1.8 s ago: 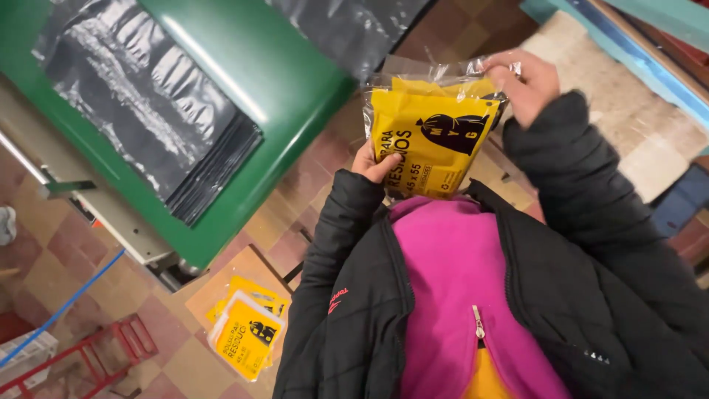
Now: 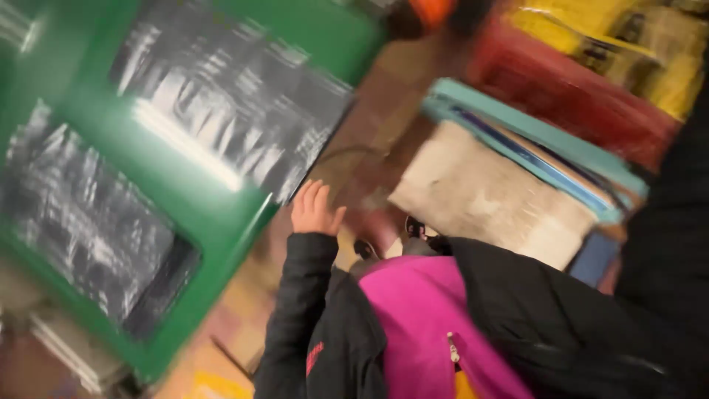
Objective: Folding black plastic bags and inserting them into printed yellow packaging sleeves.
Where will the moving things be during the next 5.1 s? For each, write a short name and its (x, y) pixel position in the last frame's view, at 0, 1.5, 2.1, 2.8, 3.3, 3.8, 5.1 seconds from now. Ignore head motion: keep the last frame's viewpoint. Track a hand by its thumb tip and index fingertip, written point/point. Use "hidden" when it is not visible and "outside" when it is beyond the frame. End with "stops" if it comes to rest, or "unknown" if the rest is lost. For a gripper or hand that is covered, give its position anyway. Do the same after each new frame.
stack of black plastic bags: (97, 222) (122, 252) (139, 249) (130, 215) (142, 225) (130, 221) (164, 243)
left hand: (341, 206)/(324, 184) (173, 305)/(137, 301) (140, 341)/(129, 335) (96, 269)/(104, 272) (126, 253)/(127, 257) (119, 231)/(89, 222) (178, 240)/(142, 226)
right hand: outside (179, 223)/(201, 216) (233, 220)/(254, 219) unknown

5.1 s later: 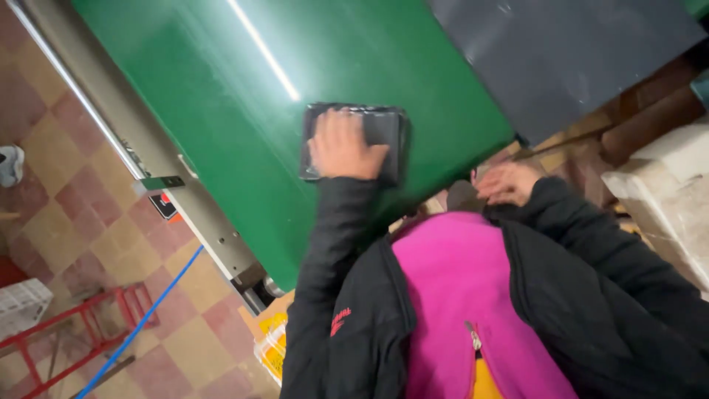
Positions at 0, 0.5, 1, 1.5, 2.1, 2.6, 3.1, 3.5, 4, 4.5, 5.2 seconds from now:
stack of black plastic bags: (357, 144) (353, 125) stops
stack of black plastic bags: (559, 55) (530, 4) outside outside outside (563, 10) (583, 2) (566, 23) (534, 13) (514, 7) (563, 84)
yellow printed packaging sleeve: (274, 349) (274, 349) (274, 349) (274, 349) (274, 349) (274, 349) (274, 349) (274, 349) (303, 343) (311, 340) (448, 9)
left hand: (388, 147)/(364, 116) (543, 89)/(552, 63) (418, 48)/(419, 60) (421, 44)/(418, 63) (503, 80)/(488, 51) (504, 7)/(511, 35) outside (547, 47)/(541, 18) (328, 312)/(329, 313) (325, 326)/(322, 326) (475, 37)/(469, 31)
right hand: (484, 183)/(470, 183) (637, 65)/(642, 52) unknown

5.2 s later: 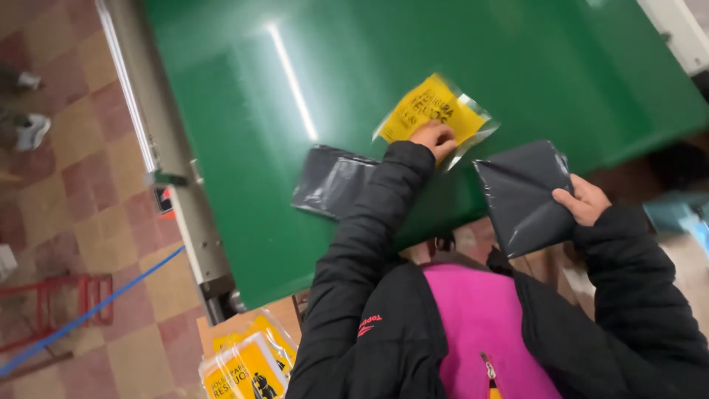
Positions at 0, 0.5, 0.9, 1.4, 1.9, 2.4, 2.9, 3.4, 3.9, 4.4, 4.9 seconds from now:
stack of black plastic bags: (335, 182) (335, 182) (335, 182) (335, 182) (335, 182) (343, 183) (364, 182) (381, 167) (394, 157) (408, 190) (391, 204)
stack of black plastic bags: (525, 197) (501, 177) (464, 208) (453, 189) (467, 193) (513, 150) hidden hidden hidden hidden hidden
yellow printed packaging sleeve: (434, 120) (434, 101) (430, 104) (425, 109) (459, 169) (469, 119) stops
yellow printed packaging sleeve: (244, 374) (244, 374) (244, 374) (244, 374) (244, 374) (244, 374) (244, 374) (238, 381) (230, 388) (288, 174) (305, 150)
left hand: (454, 145)/(449, 139) (461, 132)/(456, 128) (476, 141)/(476, 131) (409, 168)/(401, 168) (439, 224)/(437, 219) (336, 167)/(326, 157) (319, 206)/(305, 202) (272, 370)/(265, 372) (246, 384)/(241, 382) (320, 189)/(318, 187) (342, 176)/(336, 169)
right hand: (555, 193)/(547, 181) (528, 176)/(531, 175) (472, 182)/(481, 171) (474, 140)/(475, 135) (510, 198)/(509, 186) (556, 112)/(561, 106) (358, 169)/(355, 148) unknown

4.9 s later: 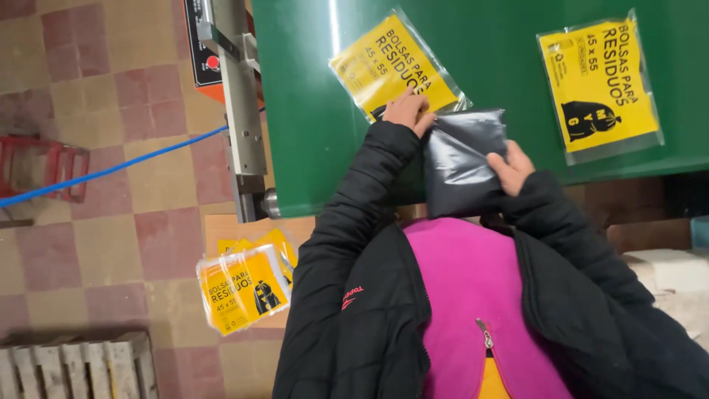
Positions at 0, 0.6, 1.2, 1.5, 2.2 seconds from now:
stack of black plastic bags: (465, 162) (422, 169) (425, 181) (415, 165) (412, 163)
yellow printed packaging sleeve: (397, 73) (384, 78) (379, 73) (385, 72) (412, 141)
left hand: (431, 116)/(424, 106) (387, 144)/(374, 141) (436, 99)/(439, 88) (394, 132)/(381, 123) (389, 198)/(386, 194)
right hand: (488, 155)/(486, 140) (447, 121)/(449, 115) (435, 128)/(434, 122) (430, 123)/(442, 112) (465, 172)/(467, 180)

